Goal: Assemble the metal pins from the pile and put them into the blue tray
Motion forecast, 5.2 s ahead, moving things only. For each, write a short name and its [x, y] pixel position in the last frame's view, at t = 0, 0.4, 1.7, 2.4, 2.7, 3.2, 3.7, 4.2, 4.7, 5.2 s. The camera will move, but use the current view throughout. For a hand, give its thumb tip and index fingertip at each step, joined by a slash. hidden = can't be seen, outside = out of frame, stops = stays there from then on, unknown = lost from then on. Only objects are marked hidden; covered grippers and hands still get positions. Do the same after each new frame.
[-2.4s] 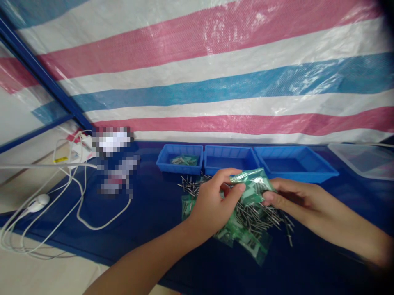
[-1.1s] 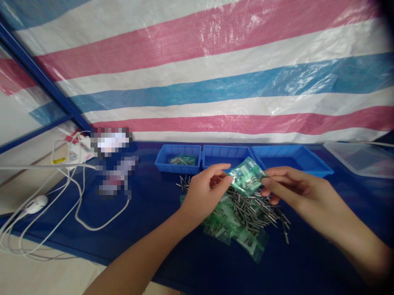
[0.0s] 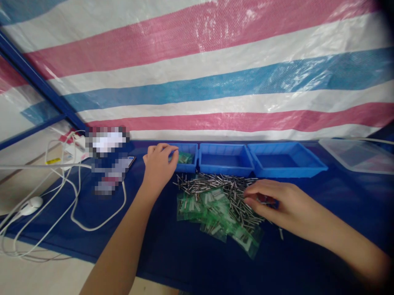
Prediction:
small green plastic bag of pins: hidden [219, 207] [233, 179] [236, 182] [230, 180] [173, 155] hidden hidden hidden hidden
small green plastic bag of pins: hidden hidden hidden hidden hidden [216, 198] [216, 198] [216, 198] [218, 203] [224, 176]
left hand: [177, 153]/[178, 151] [219, 217]/[218, 198] [219, 179]/[221, 179] [223, 178]/[226, 182] [216, 176]/[219, 172] [165, 152]/[166, 151] [203, 176]/[203, 175] [199, 220]/[201, 200] [219, 193]/[211, 199] [216, 172]/[213, 176]
right hand: [246, 204]/[244, 203] [229, 224]/[221, 207] [244, 188]/[242, 192] [251, 181]/[244, 178] [244, 184]/[239, 180] [255, 177]/[249, 173] unknown

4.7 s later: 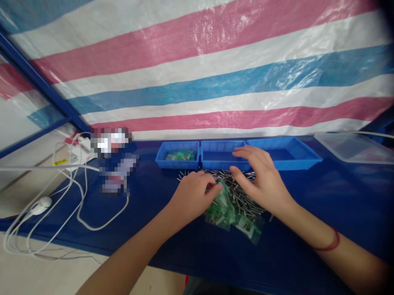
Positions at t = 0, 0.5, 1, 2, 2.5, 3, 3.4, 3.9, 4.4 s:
small green plastic bag of pins: [220, 195] [225, 170] [230, 170] [184, 154] hidden hidden hidden hidden hidden
small green plastic bag of pins: hidden [218, 210] [218, 210] [218, 210] [220, 202] [220, 187] [223, 184] [226, 170] [224, 166]
left hand: [222, 185]/[214, 191] [218, 166]/[215, 170] [218, 165]/[220, 169] [173, 151]/[169, 144] [201, 162]/[205, 162] [232, 198]/[230, 184] [224, 182]/[229, 180] [217, 168]/[220, 167] [214, 166]/[215, 169]
right hand: [233, 170]/[231, 157] [237, 170]/[237, 177] [245, 166]/[240, 165] [223, 223]/[213, 200] [221, 209]/[215, 207] [239, 187]/[229, 182] [236, 183]/[231, 180] [237, 179]/[235, 171] [236, 177]/[234, 178]

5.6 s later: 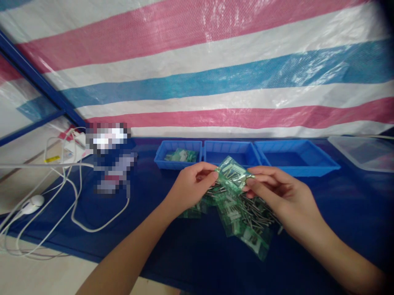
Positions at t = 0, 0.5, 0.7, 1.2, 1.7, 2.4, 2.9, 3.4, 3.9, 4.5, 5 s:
small green plastic bag of pins: [233, 175] [175, 150] [181, 155] [181, 155] hidden hidden hidden hidden hidden hidden hidden
small green plastic bag of pins: hidden [224, 201] [224, 201] [224, 193] [238, 183] [235, 173] [231, 178] [182, 152] hidden hidden hidden
small green plastic bag of pins: hidden [198, 203] [198, 203] [198, 203] [198, 203] [198, 203] [198, 203] [198, 203] [198, 203] [236, 176] [234, 176]
left hand: [218, 175]/[220, 172] [167, 150]/[166, 144] [179, 152]/[179, 145] [232, 193]/[233, 189] [228, 184]/[229, 187] [222, 176]/[224, 177] [221, 176]/[222, 168] [172, 152]/[173, 147] [188, 156]/[189, 152] [222, 178]/[223, 180] [222, 179]/[221, 188]
right hand: [246, 182]/[248, 173] [238, 200]/[232, 191] [228, 226]/[216, 197] [237, 201]/[227, 195] [244, 190]/[240, 185] [250, 180]/[242, 177] [246, 186]/[241, 177] [241, 200]/[231, 187] [207, 210]/[203, 206] [251, 179]/[246, 177] [248, 179]/[248, 184]

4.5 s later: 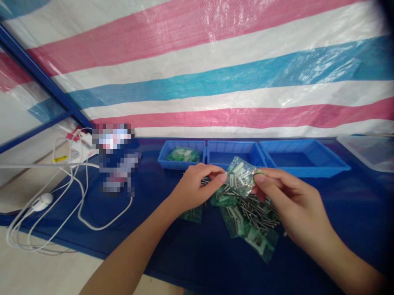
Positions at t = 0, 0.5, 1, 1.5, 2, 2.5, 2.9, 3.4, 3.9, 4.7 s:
small green plastic bag of pins: [241, 176] [238, 176] [238, 179] [218, 159] [184, 154] [184, 154] hidden hidden hidden hidden
small green plastic bag of pins: [193, 214] [193, 214] [193, 214] [193, 214] [193, 214] [192, 207] [200, 209] [213, 207] [237, 179] [233, 177]
left hand: [226, 178]/[227, 181] [226, 179]/[225, 188] [224, 172]/[229, 174] [205, 160]/[205, 149] [170, 151]/[168, 145] [191, 204]/[191, 188] [200, 197]/[201, 191] [215, 190]/[218, 173] [229, 178]/[227, 177] [220, 167]/[221, 176]
right hand: [255, 179]/[251, 177] [253, 180]/[252, 184] [254, 181]/[248, 177] [255, 179]/[253, 168] [241, 199]/[236, 194] [223, 231]/[211, 216] [226, 224]/[216, 216] [224, 223]/[219, 206] [250, 186]/[245, 182] [249, 189]/[242, 181]

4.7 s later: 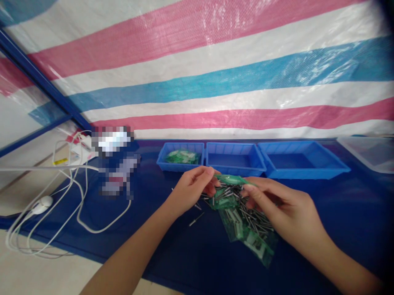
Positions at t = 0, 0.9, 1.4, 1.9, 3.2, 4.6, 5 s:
small green plastic bag of pins: [231, 180] [219, 164] [181, 148] [189, 153] hidden hidden hidden
small green plastic bag of pins: [234, 225] [234, 225] [234, 225] [234, 225] [237, 205] [236, 181] [237, 179]
left hand: [218, 170]/[220, 178] [205, 164]/[203, 159] [174, 146]/[170, 143] [188, 165]/[187, 164] [224, 209]/[222, 184] [226, 175]/[226, 181] [226, 180]/[225, 167]
right hand: [247, 192]/[240, 184] [252, 187]/[247, 172] [251, 186]/[249, 172] [248, 192]/[244, 178] [251, 196]/[251, 204] [255, 181]/[248, 176] [250, 187]/[248, 180]

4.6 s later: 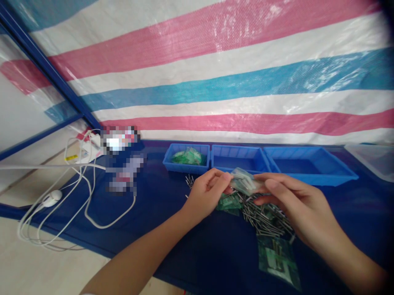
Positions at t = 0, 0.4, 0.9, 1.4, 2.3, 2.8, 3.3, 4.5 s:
small green plastic bag of pins: [243, 182] [243, 181] [186, 137] [179, 153] [186, 155] hidden hidden hidden
small green plastic bag of pins: [278, 261] [278, 261] [278, 261] [278, 261] [278, 261] [285, 258] [309, 228] [247, 177]
thin metal pin: [204, 218] [204, 218] [204, 218] [204, 218] [181, 213] hidden hidden hidden
left hand: [232, 176]/[232, 182] [232, 181]/[231, 169] [177, 143]/[174, 139] [168, 150]/[170, 149] [181, 215]/[181, 213] [208, 212]/[202, 180] [225, 214]/[212, 182] [228, 175]/[230, 175]
right hand: [261, 183]/[254, 179] [257, 189]/[255, 182] [267, 186]/[268, 169] [266, 187]/[267, 170] [251, 203]/[250, 211] [276, 270]/[272, 258] [304, 223]/[300, 231] [259, 179]/[253, 182]

